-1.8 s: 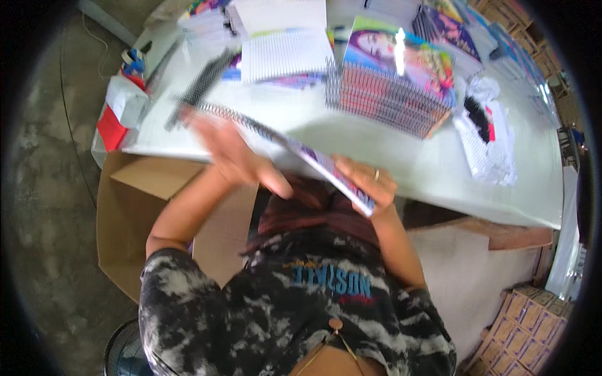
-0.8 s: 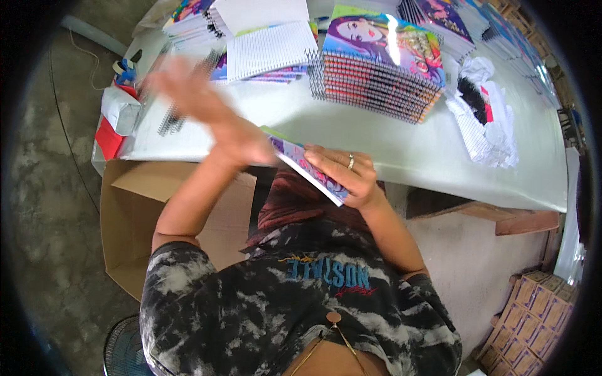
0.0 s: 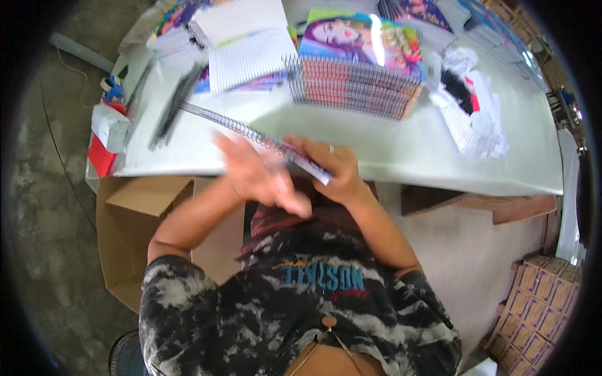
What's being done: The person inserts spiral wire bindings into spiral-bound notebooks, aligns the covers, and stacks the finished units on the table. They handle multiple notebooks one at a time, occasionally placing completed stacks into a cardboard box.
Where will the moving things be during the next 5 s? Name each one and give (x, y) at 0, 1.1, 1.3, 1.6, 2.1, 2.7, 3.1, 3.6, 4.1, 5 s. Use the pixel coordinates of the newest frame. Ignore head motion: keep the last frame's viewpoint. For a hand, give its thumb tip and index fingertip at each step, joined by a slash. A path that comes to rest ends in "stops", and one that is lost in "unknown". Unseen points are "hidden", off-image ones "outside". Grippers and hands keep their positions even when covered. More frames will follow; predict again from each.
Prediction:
notebook with girl portrait cover: (282, 152) (277, 167) (280, 159) (321, 121) (368, 35) (363, 34) stops
black spiral wire coil: (246, 133) (293, 125) (306, 123) (358, 100) (373, 11) (364, 9) stops
notebook with girl portrait cover: (249, 55) (249, 55) (249, 55) (249, 55) (249, 55) (248, 52) (248, 161) (300, 112) (294, 117) (315, 106)
black spiral wire coil: hidden hidden hidden hidden hidden hidden hidden hidden (171, 104) (241, 91)
left hand: (299, 193)/(282, 151) (249, 133)/(257, 119) (266, 123)/(266, 114) (300, 118)/(294, 89) (319, 33)/(309, 33) (258, 87)/(251, 65) (220, 163)/(227, 149) (271, 123)/(267, 106) (167, 110)/(161, 106) (233, 90)/(239, 106)
right hand: (301, 162)/(294, 138) (274, 138)/(281, 129) (286, 137)/(298, 123) (330, 105)/(344, 90) (425, 62)/(422, 55) (427, 97)/(424, 85) (279, 164)/(265, 134) (339, 127)/(346, 115) (333, 123)/(328, 105) (352, 114)/(350, 97)

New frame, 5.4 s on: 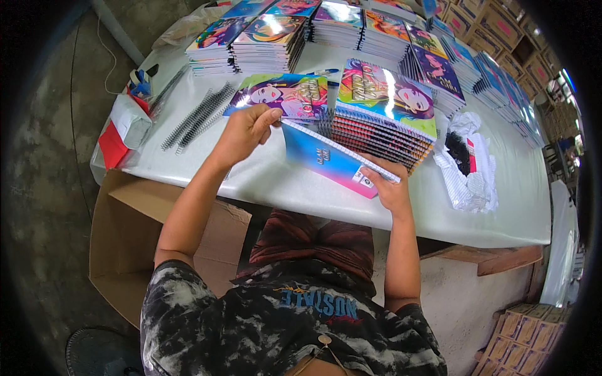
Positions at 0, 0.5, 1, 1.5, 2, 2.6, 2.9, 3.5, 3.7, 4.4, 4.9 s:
notebook with girl portrait cover: (336, 157) (335, 163) (332, 170) (326, 175) (322, 174) (316, 195) (314, 202) (316, 205) (323, 202) (314, 206) (314, 184)
black spiral wire coil: (284, 120) (274, 125) (272, 128) (268, 139) (263, 134) (240, 137) (244, 152) (259, 172) (258, 155) (294, 188) (279, 162)
left hand: (279, 113)/(272, 129) (284, 119)/(285, 101) (275, 133)/(279, 109) (266, 148)/(266, 138) (266, 136)/(272, 120) (282, 183)/(246, 125) (280, 206)/(253, 151) (244, 150)/(190, 102) (301, 244)/(296, 185) (298, 217)/(263, 110) (316, 266)/(327, 224)
right hand: (363, 171)/(359, 157) (360, 174)/(358, 159) (357, 180)/(355, 165) (354, 186)/(354, 169) (352, 186)/(348, 170) (343, 204)/(338, 190) (334, 212)/(332, 196) (330, 218)/(325, 198) (329, 212)/(331, 194) (318, 214)/(316, 194) (332, 200)/(327, 182)

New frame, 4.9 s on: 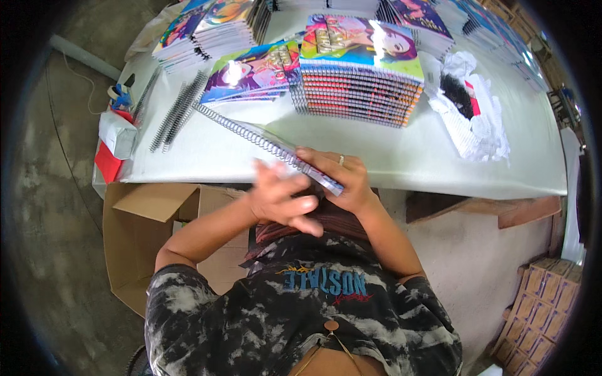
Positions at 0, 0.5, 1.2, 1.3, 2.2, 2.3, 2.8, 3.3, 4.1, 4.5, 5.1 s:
notebook with girl portrait cover: (282, 153) (259, 138) (275, 191) (288, 206) (354, 42) (376, 10) (361, 44) stops
black spiral wire coil: (252, 137) (253, 126) (240, 158) (270, 149) (390, 95) (377, 56) (358, 71) stops
notebook with girl portrait cover: (252, 71) (252, 71) (252, 71) (252, 71) (252, 71) (252, 71) (252, 71) (252, 71) (287, 145) (331, 118) (331, 118)
left hand: (315, 238)/(309, 193) (317, 186)/(309, 152) (223, 187)/(227, 159) (238, 158)/(242, 145) (278, 56)/(260, 33) (312, 16)/(291, 1) (303, 46)/(300, 62) (278, 48)/(285, 43) (176, 141)/(179, 131) (159, 119)/(155, 122) (140, 94)/(141, 82)
right hand: (317, 166)/(305, 148) (300, 179)/(295, 150) (246, 240)/(228, 166) (270, 162)/(276, 153) (463, 60)/(474, 53) (455, 50)/(467, 49) (423, 62)/(421, 58) (421, 66)/(425, 61) (314, 153)/(307, 138) (366, 129)/(367, 110) (360, 126)/(361, 106)

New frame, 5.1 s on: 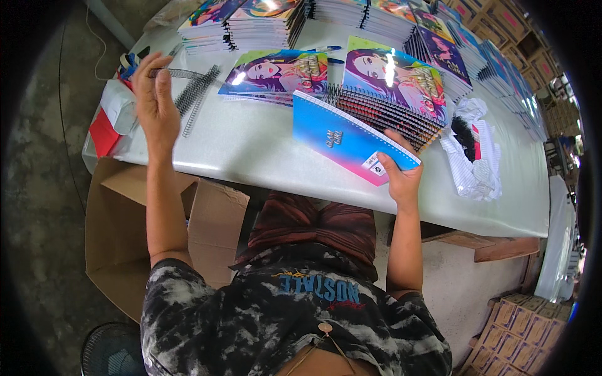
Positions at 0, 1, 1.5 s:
notebook with girl portrait cover: (350, 139) (351, 146) (349, 155)
black spiral wire coil: (212, 80) (293, 100) (298, 112)
left hand: (172, 67)/(174, 55) (283, 107)/(291, 97) (286, 121)/(296, 104)
right hand: (380, 153)/(385, 134) (377, 163)/(375, 148) (371, 171)/(368, 151)

